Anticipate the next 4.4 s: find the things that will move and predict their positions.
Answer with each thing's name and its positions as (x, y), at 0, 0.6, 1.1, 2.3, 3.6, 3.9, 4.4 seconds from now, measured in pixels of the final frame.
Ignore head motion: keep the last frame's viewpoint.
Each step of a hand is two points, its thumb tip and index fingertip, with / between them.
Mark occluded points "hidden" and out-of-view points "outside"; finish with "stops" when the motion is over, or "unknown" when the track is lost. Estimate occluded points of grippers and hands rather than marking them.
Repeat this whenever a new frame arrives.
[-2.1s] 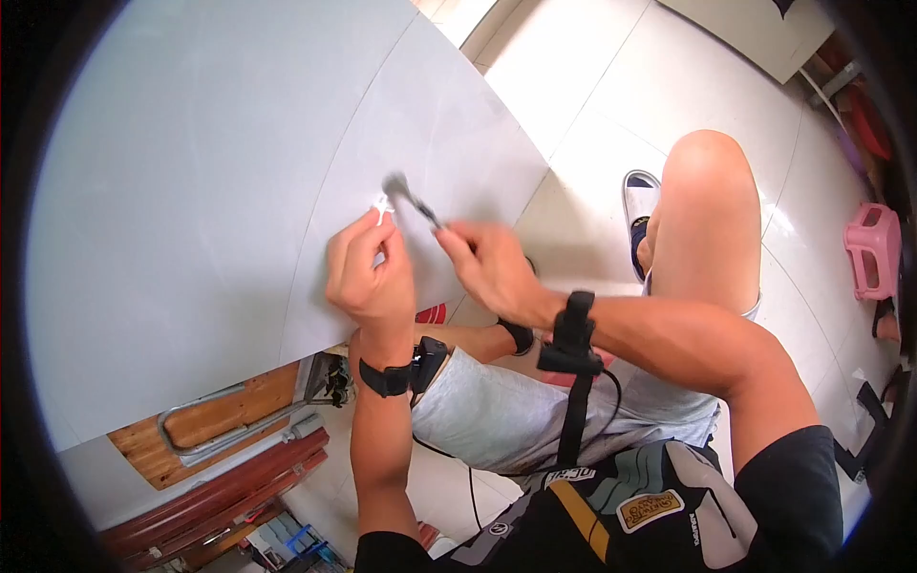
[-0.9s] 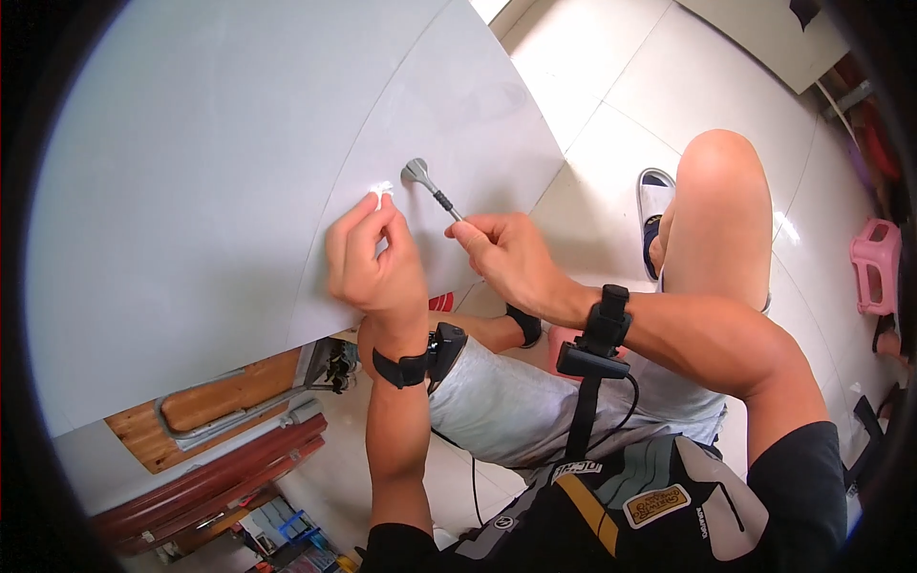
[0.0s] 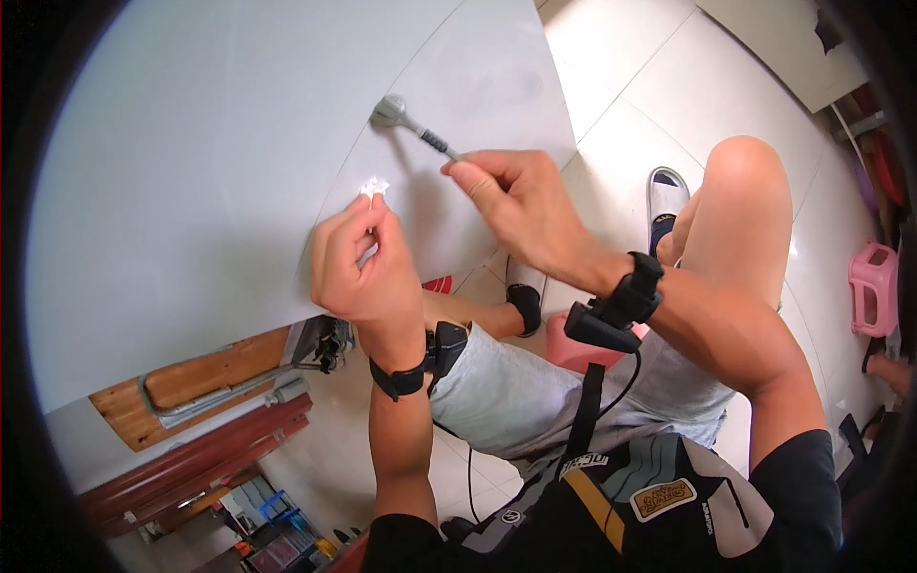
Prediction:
gray toothbrush: (434, 140) (449, 200) (458, 128) (434, 249) (498, 218) (474, 171) (441, 250)
crumpled white tissue: (374, 188) (371, 195) (348, 198) (352, 196) (465, 176) (351, 199) (313, 225)
left hand: (375, 201)/(377, 210) (370, 206)/(369, 220) (353, 212)/(349, 228) (357, 212)/(349, 230) (445, 197)/(447, 200) (368, 215)/(366, 235) (318, 241)/(322, 265)
right hand: (461, 167)/(472, 196) (474, 226)/(496, 249) (476, 161)/(483, 191) (454, 255)/(477, 269) (504, 203)/(499, 226) (478, 213)/(479, 235) (454, 259)/(479, 274)

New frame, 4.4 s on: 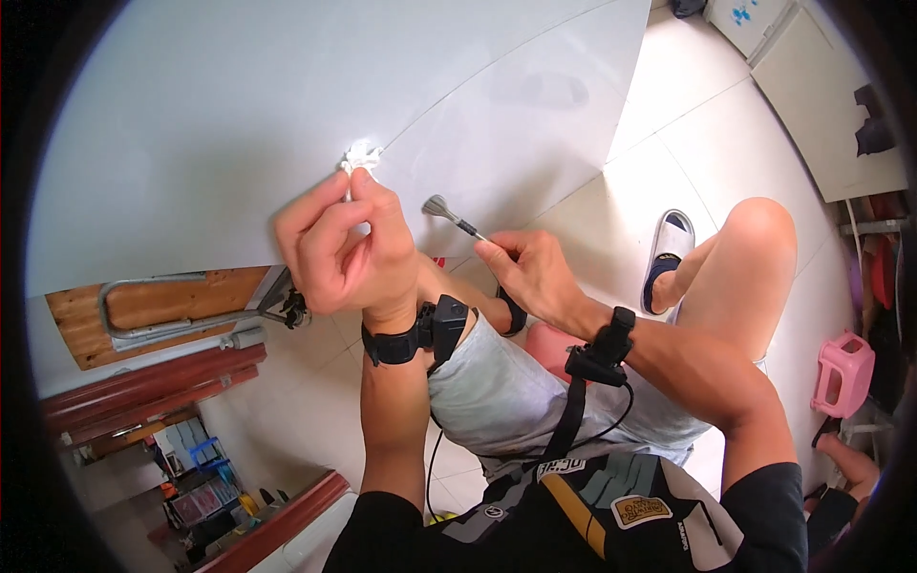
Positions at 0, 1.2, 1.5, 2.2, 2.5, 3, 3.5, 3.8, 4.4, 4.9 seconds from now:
gray toothbrush: (466, 226) (582, 92) (536, 111) (493, 135) (475, 145) (477, 192) (424, 224) (397, 242) (390, 233) (461, 193)
crumpled white tissue: (360, 158) hidden hidden (380, 210) (346, 227) (363, 215) (346, 242) (323, 257) (327, 251) (371, 221)
left hand: (358, 177)/(358, 204) (481, 147)/(471, 156) (435, 152)/(429, 168) (395, 217)/(387, 234) (359, 227)/(357, 244) (372, 230)/(367, 240) (346, 245)/(344, 260) (323, 265)/(321, 279) (323, 262)/(316, 273) (376, 233)/(368, 243)
right hand: (479, 239)/(497, 260) (577, 127)/(557, 136) (535, 146)/(525, 170) (495, 173)/(488, 182) (482, 183)/(481, 190) (483, 212)/(487, 223) (440, 244)/(454, 245) (418, 257)/(430, 254) (409, 250)/(420, 242) (473, 216)/(501, 233)

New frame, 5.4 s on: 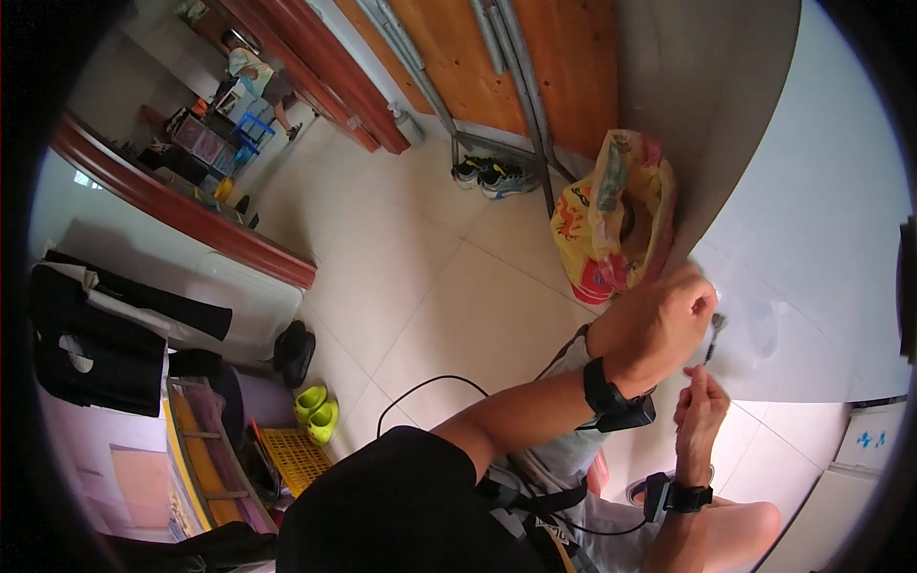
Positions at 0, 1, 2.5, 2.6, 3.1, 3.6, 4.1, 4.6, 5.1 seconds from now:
gray toothbrush: (711, 351) (720, 361) (710, 360) (688, 344) (687, 350) (669, 340) (690, 357) (721, 371) (745, 392)
crumpled white tissue: (720, 295) (723, 307) (713, 297) (709, 293) (711, 292) (708, 290) (707, 307) (761, 365) (760, 370)
left hand: (705, 298)/(701, 302) (708, 312)/(708, 313) (704, 298)/(704, 298) (700, 292)/(699, 293) (703, 289)/(699, 289) (699, 284)/(693, 284) (700, 301)/(698, 300) (757, 356)/(760, 360) (755, 362)/(760, 367)
right hand: (706, 365)/(688, 378) (723, 395)/(722, 371) (706, 388)/(709, 369) (689, 379)/(693, 361) (685, 369)/(688, 351) (667, 367)/(665, 349) (682, 382)/(682, 367) (712, 388)/(713, 374) (736, 405)/(742, 394)

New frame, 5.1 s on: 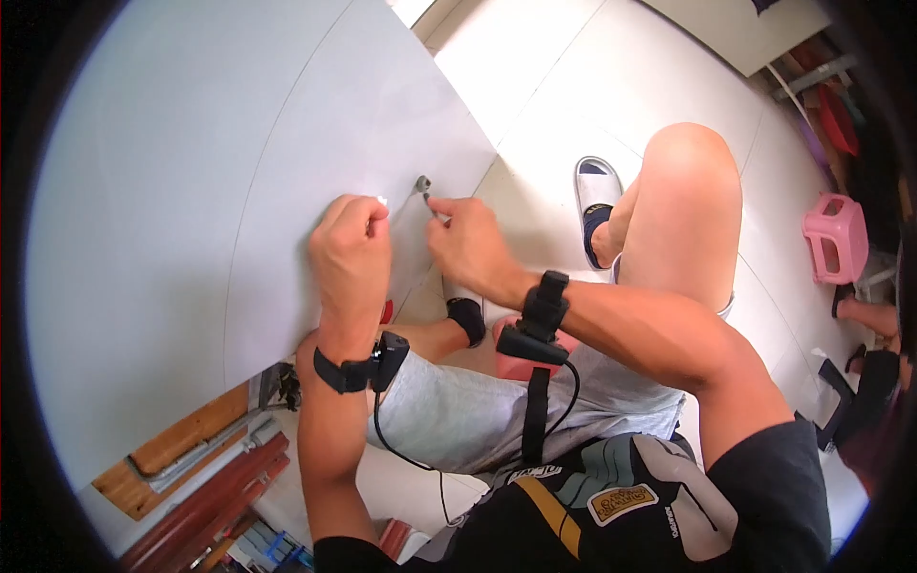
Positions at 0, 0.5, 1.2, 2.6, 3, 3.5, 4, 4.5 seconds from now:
gray toothbrush: (427, 199) (406, 171) (395, 139) (384, 129) (422, 92) (369, 173) (393, 118) (348, 179)
crumpled white tissue: (383, 201) (352, 196) (371, 162) (392, 218) (371, 205) stops
left hand: (372, 212)/(374, 208) (349, 208)/(347, 214) (368, 177)/(373, 180) (379, 226)/(380, 230) (366, 221)/(364, 223) (358, 213)/(354, 216) (354, 214)/(352, 214) (359, 203)/(351, 204)
right hand: (437, 219)/(436, 195) (430, 215)/(420, 191) (419, 184)/(404, 152) (430, 175)/(416, 133) (452, 147)/(437, 106) (418, 217)/(395, 174) (430, 168)/(420, 128) (403, 222)/(370, 186)

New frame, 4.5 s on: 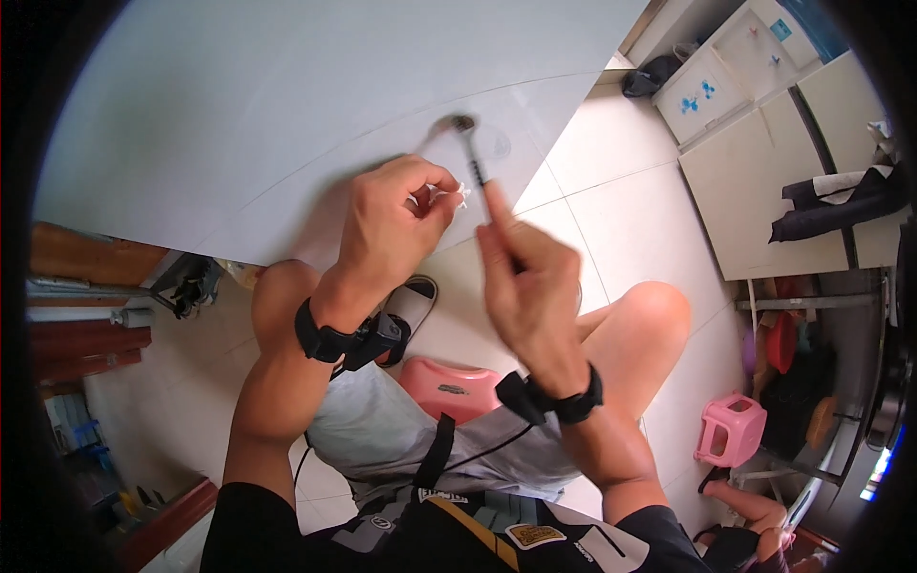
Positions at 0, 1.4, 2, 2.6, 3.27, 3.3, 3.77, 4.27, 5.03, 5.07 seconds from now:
gray toothbrush: (479, 170) (518, 144) (545, 138) (550, 139) (555, 134) (563, 132) (552, 141) (548, 138) (440, 168) (466, 155)
crumpled white tissue: (460, 195) (445, 163) (447, 157) (448, 160) (448, 163) (450, 165) (369, 124) hidden hidden hidden
left hand: (451, 190)/(448, 187) (434, 166)/(433, 162) (431, 163)/(429, 158) (435, 165)/(431, 160) (433, 170)/(435, 165) (434, 172)/(436, 165) (362, 144)/(361, 153) (461, 216)/(467, 214) (457, 274)/(458, 272) (458, 273)/(462, 269)
right hand: (491, 233)/(491, 190) (518, 217)/(531, 160) (542, 216)/(549, 156) (551, 215)/(553, 164) (566, 200)/(573, 147) (565, 200)/(573, 149) (544, 216)/(555, 160) (540, 207)/(547, 158) (493, 223)/(461, 186) (513, 220)/(488, 182)

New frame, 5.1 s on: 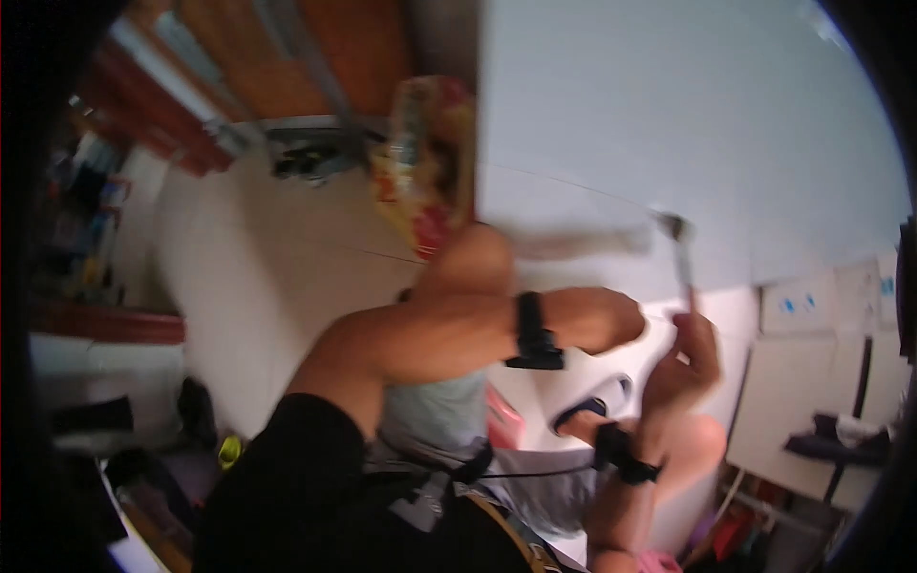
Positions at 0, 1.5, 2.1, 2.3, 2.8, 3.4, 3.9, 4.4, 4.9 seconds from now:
gray toothbrush: (685, 269) (669, 342) (601, 248) (623, 259) (652, 283) (584, 285) (619, 273) (683, 279) (737, 335)
crumpled white tissue: hidden (484, 344) (497, 250) (529, 206) (550, 185) (497, 246) (476, 253) (606, 210) (727, 260)
left hand: (599, 335)/(602, 334) (478, 341)/(480, 339) (493, 252)/(480, 253) (527, 223)/(513, 227) (539, 198)/(529, 212) (488, 250)/(478, 262) (466, 256)/(453, 267) (594, 216)/(586, 231) (706, 264)/(718, 282)
right hand: (680, 331)/(688, 298) (650, 395)/(670, 358) (623, 311)/(619, 270) (636, 317)/(640, 283) (648, 336)/(660, 307) (569, 342)/(581, 310) (588, 316)/(601, 281) (663, 325)/(658, 286) (709, 378)/(718, 341)

